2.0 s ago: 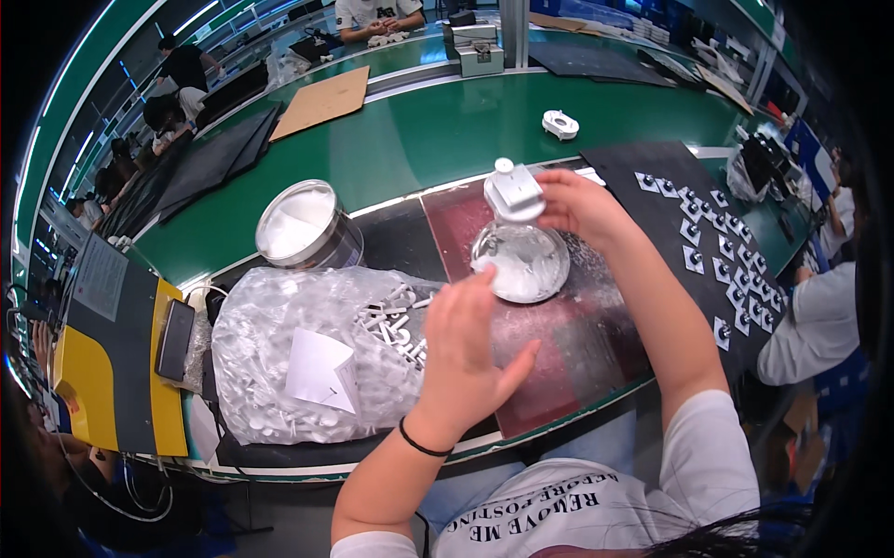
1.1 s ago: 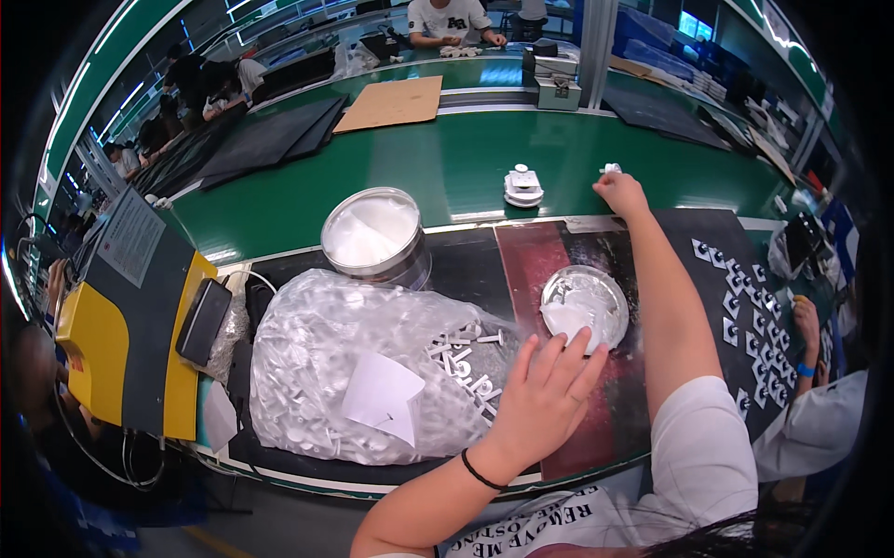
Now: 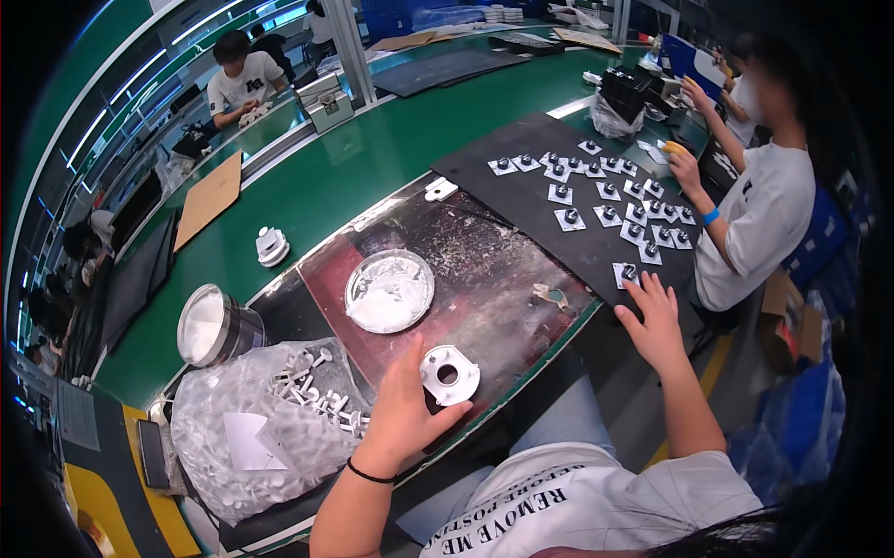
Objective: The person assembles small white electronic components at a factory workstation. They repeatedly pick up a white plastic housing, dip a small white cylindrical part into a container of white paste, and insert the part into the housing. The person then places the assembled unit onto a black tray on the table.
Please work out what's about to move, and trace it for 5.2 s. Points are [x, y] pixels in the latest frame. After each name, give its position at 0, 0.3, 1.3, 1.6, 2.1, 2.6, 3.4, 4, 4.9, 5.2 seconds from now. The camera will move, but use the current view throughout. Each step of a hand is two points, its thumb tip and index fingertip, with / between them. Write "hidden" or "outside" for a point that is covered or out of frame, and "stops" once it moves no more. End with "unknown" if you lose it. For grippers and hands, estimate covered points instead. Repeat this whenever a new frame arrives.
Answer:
small white square plate: [626, 275] [612, 284] [442, 374] stops
white round-headed pin: hidden hidden hidden hidden hidden hidden hidden [364, 345] [425, 275] [425, 277]
left hand: [464, 407]/[416, 334] [465, 407]/[424, 336] [467, 402]/[414, 325] [468, 403]/[412, 325] [467, 403]/[415, 325] [467, 403]/[414, 324] [348, 381]/[338, 360] [367, 355]/[359, 334] [388, 359]/[331, 308] [394, 362]/[340, 310]
right hand: [620, 309]/[628, 284] [607, 309]/[614, 292] [456, 364]/[446, 347] [456, 363]/[448, 356] [462, 365]/[446, 367] [466, 368]/[449, 369] [498, 322]/[488, 317] [444, 337]/[435, 325] [433, 274]/[432, 270] [434, 277]/[432, 273]

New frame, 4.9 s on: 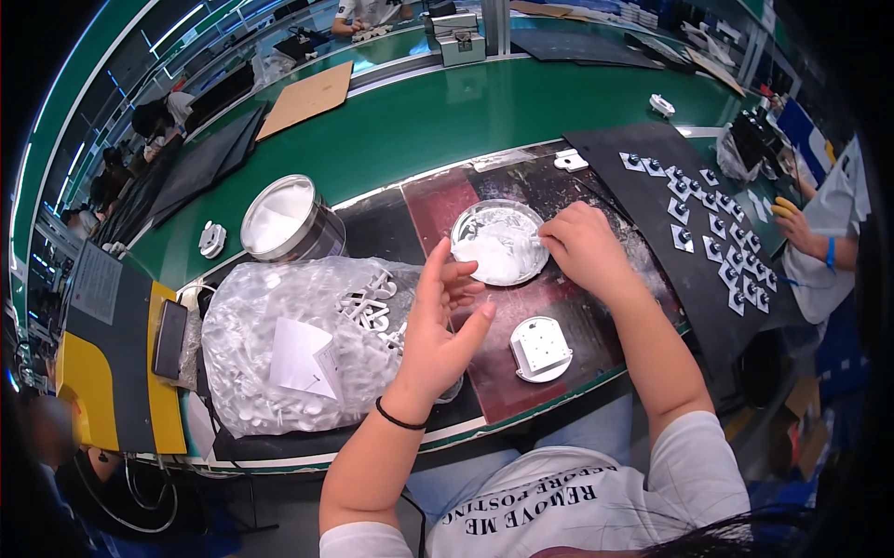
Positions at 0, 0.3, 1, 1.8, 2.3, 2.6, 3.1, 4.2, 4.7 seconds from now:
white round-headed pin: [538, 239] [537, 241] [537, 242] [549, 238] [555, 243] [557, 246] [557, 250] [581, 243] [545, 307]
left hand: [489, 312]/[444, 239] [493, 317]/[454, 243] [495, 319]/[462, 252] [495, 319]/[469, 258] [493, 320]/[474, 265] [489, 320]/[472, 262] [491, 319]/[476, 265] [537, 375]/[499, 272] [541, 384]/[514, 277]
right hand: [547, 240]/[547, 236] [546, 243]/[545, 239] [548, 245]/[549, 242] [561, 240]/[562, 235] [566, 243]/[566, 239] [566, 249]/[565, 245] [565, 253]/[562, 248] [583, 247]/[568, 252] [545, 320]/[538, 305]

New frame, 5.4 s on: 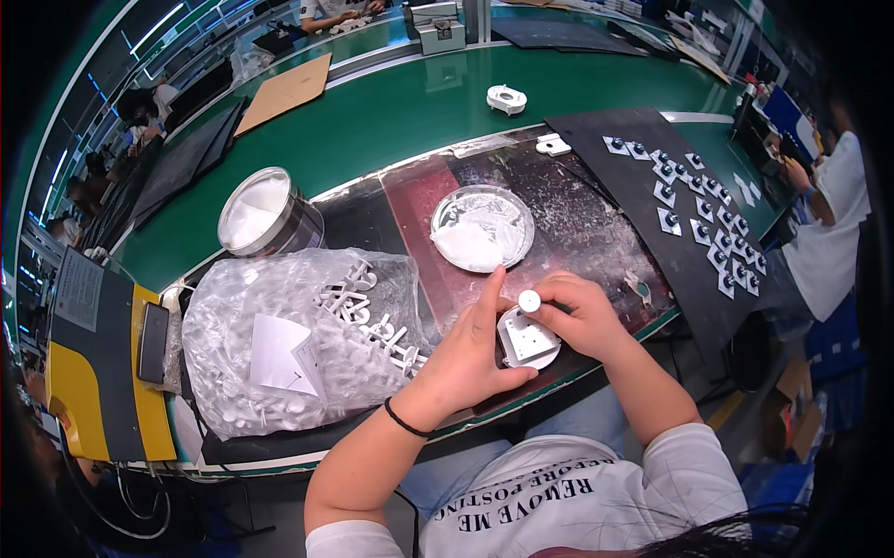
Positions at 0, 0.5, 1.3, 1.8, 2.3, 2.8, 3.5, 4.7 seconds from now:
white plastic housing: [528, 340] [529, 340] [533, 336] [480, 172] [439, 108] [389, 115] stops
white plastic housing: [506, 99] [506, 99] [506, 99] [506, 99] [506, 99] [334, 125] [514, 331] [526, 343]
small white square plate: [529, 335] [529, 334] [533, 327] [476, 164] [439, 99] [387, 106] stops
small white square plate: [669, 220] [669, 220] [669, 220] [669, 220] [669, 220] [669, 220] [669, 220] [651, 250]
white round-headed pin: [529, 301] [528, 304] [524, 303] [457, 138] [435, 89] [389, 96] stops
right hand: [531, 316]/[524, 300] [571, 317]/[554, 293] [567, 312]/[561, 290] [523, 165]/[516, 167] [486, 108]/[486, 111] [395, 153]/[398, 128] [555, 333]/[539, 300] [655, 274]/[653, 259]

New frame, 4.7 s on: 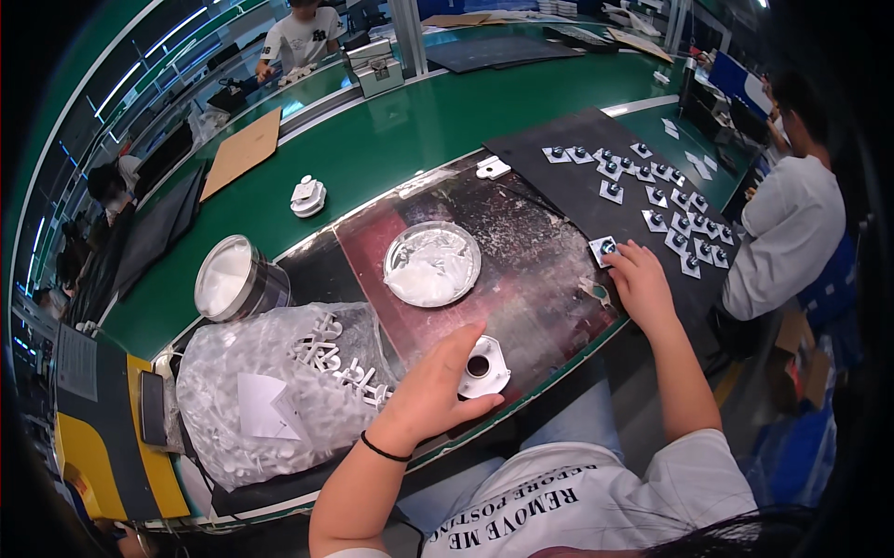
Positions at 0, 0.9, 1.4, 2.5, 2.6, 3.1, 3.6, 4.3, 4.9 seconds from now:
small white square plate: [605, 251] [494, 374] [476, 362] stops
left hand: [496, 400]/[480, 322] [489, 404]/[460, 303] [492, 396]/[450, 297] [494, 394]/[455, 296] [494, 394]/[455, 296] [497, 396]/[458, 300] [498, 398]/[458, 302] [498, 392]/[458, 300] [393, 372]/[371, 331]
right hand: [615, 272]/[610, 258] [499, 356]/[479, 352] [491, 374]/[488, 346] [505, 383]/[490, 357] [505, 381]/[491, 357] [508, 378]/[488, 356] [511, 376]/[489, 358] [521, 386]/[490, 366] [538, 357]/[519, 334]

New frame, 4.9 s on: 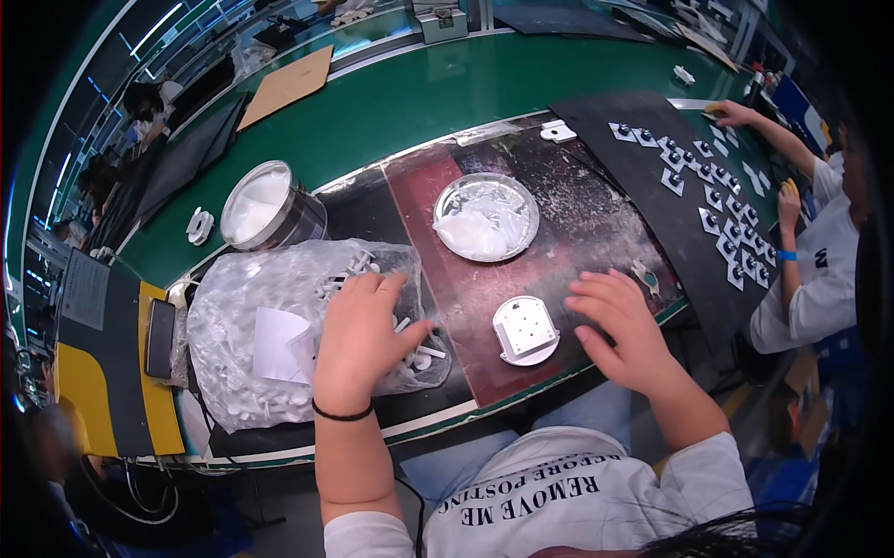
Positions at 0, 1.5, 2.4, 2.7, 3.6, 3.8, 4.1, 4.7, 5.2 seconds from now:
white round-headed pin: hidden [424, 264] [520, 202] [512, 210] [512, 214] [512, 214] [514, 215] [521, 207] [517, 224]
left hand: [428, 326]/[410, 278] [431, 272]/[441, 273] [478, 302]/[479, 286] [481, 306]/[484, 288] [487, 309]/[488, 292] [487, 309]/[488, 292] [490, 313]/[490, 289] [522, 382]/[500, 300] [525, 371]/[502, 296]
right hand: [583, 335]/[570, 306] [450, 283]/[429, 258] [527, 200]/[526, 193] [518, 211]/[521, 204] [518, 210]/[522, 210] [518, 210]/[523, 210] [521, 208]/[524, 207] [523, 205]/[520, 215] [515, 242]/[509, 237]

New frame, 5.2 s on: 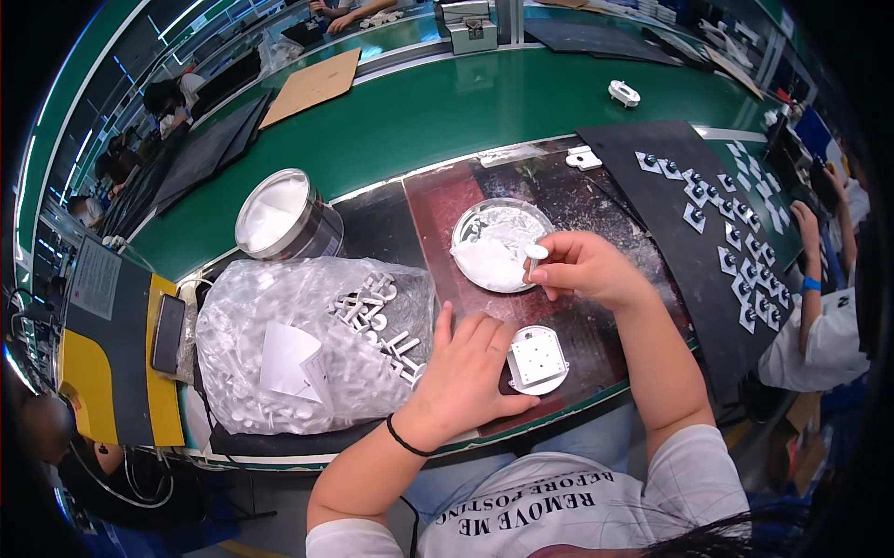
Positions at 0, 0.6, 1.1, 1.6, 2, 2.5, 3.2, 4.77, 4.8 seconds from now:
white plastic housing: [536, 361] [520, 345] [520, 346] [502, 329] [497, 319] [452, 129] [371, 127] stops
white plastic housing: [623, 93] [623, 93] [623, 93] [623, 93] [623, 93] [623, 93] [512, 86] [539, 371] [540, 370]
small white square plate: [538, 356] [520, 341] [519, 342] [502, 324] [496, 314] [451, 118] [368, 117] stops
white round-headed pin: [535, 257] [522, 297] [520, 299] [490, 301] [486, 291] [440, 96] [367, 112] stops
left hand: [529, 403]/[514, 326] [528, 380]/[495, 312] [524, 378]/[495, 307] [511, 365]/[482, 295] [510, 359]/[465, 272] [487, 327]/[450, 262] [483, 327]/[453, 269] [525, 381]/[524, 296] [526, 381]/[525, 296]
right hand: [531, 276]/[525, 270] [524, 319]/[514, 305] [519, 319]/[511, 307] [531, 297]/[517, 279] [520, 293]/[496, 274] [489, 132]/[496, 133] [524, 117]/[525, 111] [661, 265]/[668, 236] [663, 261]/[671, 232]

